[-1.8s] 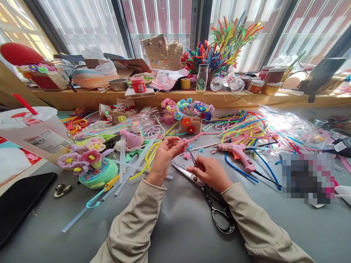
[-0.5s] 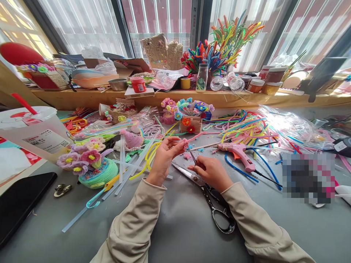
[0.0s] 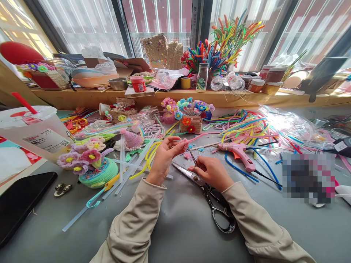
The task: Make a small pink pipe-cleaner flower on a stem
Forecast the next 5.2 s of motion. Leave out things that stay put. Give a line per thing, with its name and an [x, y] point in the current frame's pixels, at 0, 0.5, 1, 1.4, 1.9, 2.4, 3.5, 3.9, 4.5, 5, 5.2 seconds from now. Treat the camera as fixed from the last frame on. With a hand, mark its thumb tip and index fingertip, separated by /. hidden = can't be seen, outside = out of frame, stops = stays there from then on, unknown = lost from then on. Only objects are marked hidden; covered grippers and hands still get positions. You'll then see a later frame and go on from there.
right hand: [189, 168]/[200, 172] [191, 167]/[201, 169] [193, 163]/[201, 168] [190, 165]/[200, 169] [190, 166]/[200, 168] [191, 166]/[201, 169] [190, 168]/[202, 169] [190, 166]/[202, 170] [190, 167]/[200, 168] [190, 166]/[200, 164] [190, 165]/[201, 162]

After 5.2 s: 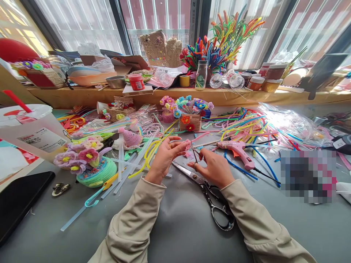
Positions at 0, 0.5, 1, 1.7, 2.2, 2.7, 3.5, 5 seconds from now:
pink pipe-cleaner flower: [188, 144] [187, 143] [185, 143] [187, 144] [186, 144] [185, 144] [186, 142] [180, 140]
left hand: [186, 144]/[181, 139] [186, 145]/[180, 139] [184, 143]/[177, 140] [185, 143]/[180, 138] [183, 143]/[178, 137] [182, 142]/[178, 137] [184, 144]/[184, 140] [178, 140]/[178, 137]
right hand: [189, 164]/[200, 161] [189, 164]/[200, 162] [192, 160]/[202, 165] [191, 164]/[201, 157] [191, 164]/[200, 158] [190, 166]/[199, 163] [188, 165]/[198, 169] [192, 160]/[201, 167]

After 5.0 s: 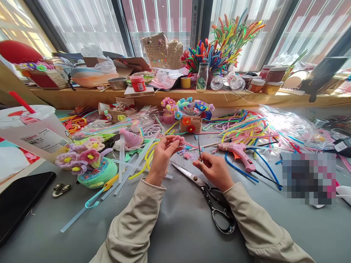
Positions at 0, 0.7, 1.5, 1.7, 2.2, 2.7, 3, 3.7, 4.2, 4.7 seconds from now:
pink pipe-cleaner flower: [181, 141] [183, 144] [188, 146] [187, 146] [184, 143] [187, 145] [185, 145] [188, 147] [187, 146] [183, 144]
small thin metal scissors: [200, 155] [198, 154] [195, 160] [195, 159] [197, 154] [194, 160] [193, 160] [195, 159] stops
left hand: [179, 141]/[179, 138] [183, 142]/[179, 137] [187, 145]/[183, 139] [185, 143]/[182, 139] [182, 142]/[176, 137] [186, 145]/[178, 137] [185, 144]/[177, 137] [188, 146]/[181, 138] [187, 145]/[181, 138] [183, 142]/[177, 136]
right hand: [193, 162]/[202, 168] [197, 157]/[196, 171] [189, 166]/[200, 174] [189, 165]/[200, 173] [192, 162]/[197, 170] [187, 168]/[200, 175] [190, 167]/[201, 175] [188, 167]/[198, 172] [190, 165]/[203, 172] [190, 164]/[201, 171]

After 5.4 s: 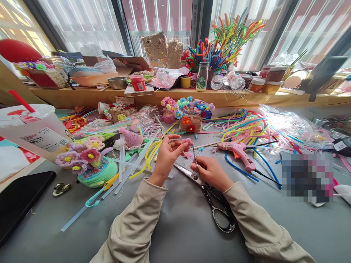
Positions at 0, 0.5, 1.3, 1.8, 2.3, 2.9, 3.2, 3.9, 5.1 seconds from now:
pink pipe-cleaner flower: [188, 143] [185, 142] [185, 142] [193, 152] [199, 149] [189, 144] [191, 144] [190, 144] [187, 143]
small thin metal scissors: [195, 158] [195, 157] [195, 158] [208, 148] [213, 147] [198, 154] [196, 157] stops
left hand: [188, 144]/[180, 138] [184, 143]/[177, 138] [184, 144]/[176, 138] [194, 152]/[187, 142] [194, 151]/[194, 147] [187, 145]/[190, 144] [187, 146]/[189, 146] [187, 146]/[187, 148] [185, 144]/[185, 141]
right hand: [189, 165]/[199, 173] [192, 163]/[204, 172] [191, 165]/[205, 172] [199, 153]/[197, 156] [202, 151]/[199, 152] [194, 159]/[192, 169] [191, 165]/[191, 174] [190, 165]/[197, 174] [189, 166]/[196, 177]

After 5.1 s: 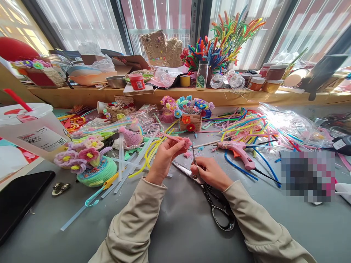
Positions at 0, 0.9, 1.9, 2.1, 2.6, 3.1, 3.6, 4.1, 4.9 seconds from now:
pink pipe-cleaner flower: [186, 142] [186, 142] [185, 141] [187, 142] [189, 144] [189, 145] [190, 152] [187, 148] [187, 146]
left hand: [184, 143]/[185, 140] [184, 142]/[184, 140] [182, 142]/[184, 141] [184, 144]/[185, 143] [186, 146]/[185, 147] [183, 144]/[185, 140] [189, 149]/[189, 147] [187, 145]/[184, 139] [186, 145]/[181, 137]

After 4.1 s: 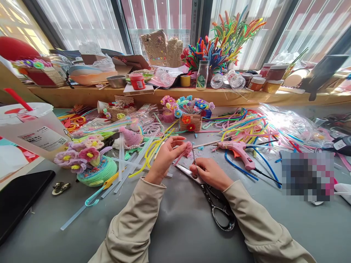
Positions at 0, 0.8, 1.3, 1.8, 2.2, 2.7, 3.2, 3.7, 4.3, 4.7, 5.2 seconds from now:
pink pipe-cleaner flower: [187, 148] [187, 146] [187, 146] [187, 147] [187, 147] [187, 146] [192, 154] [193, 151] [184, 144] stops
small thin metal scissors: [194, 159] [194, 159] [195, 158] [196, 157] [198, 156] [199, 154] [206, 150] [209, 148] [193, 158] stops
left hand: [187, 145]/[184, 139] [186, 145]/[181, 137] [186, 144]/[181, 137] [187, 145]/[183, 137] [187, 146]/[184, 138] [187, 145]/[183, 138] [194, 152]/[192, 143] [193, 151]/[195, 150] [183, 141]/[182, 137] [183, 141]/[181, 137] [182, 141]/[180, 140]
right hand: [188, 165]/[196, 177] [189, 165]/[198, 178] [189, 164]/[197, 177] [192, 165]/[203, 164] [193, 163]/[203, 163] [194, 160]/[203, 166] [198, 155]/[197, 156] [199, 153]/[196, 155] [188, 166]/[192, 175] [186, 169]/[196, 178] [187, 168]/[198, 177]

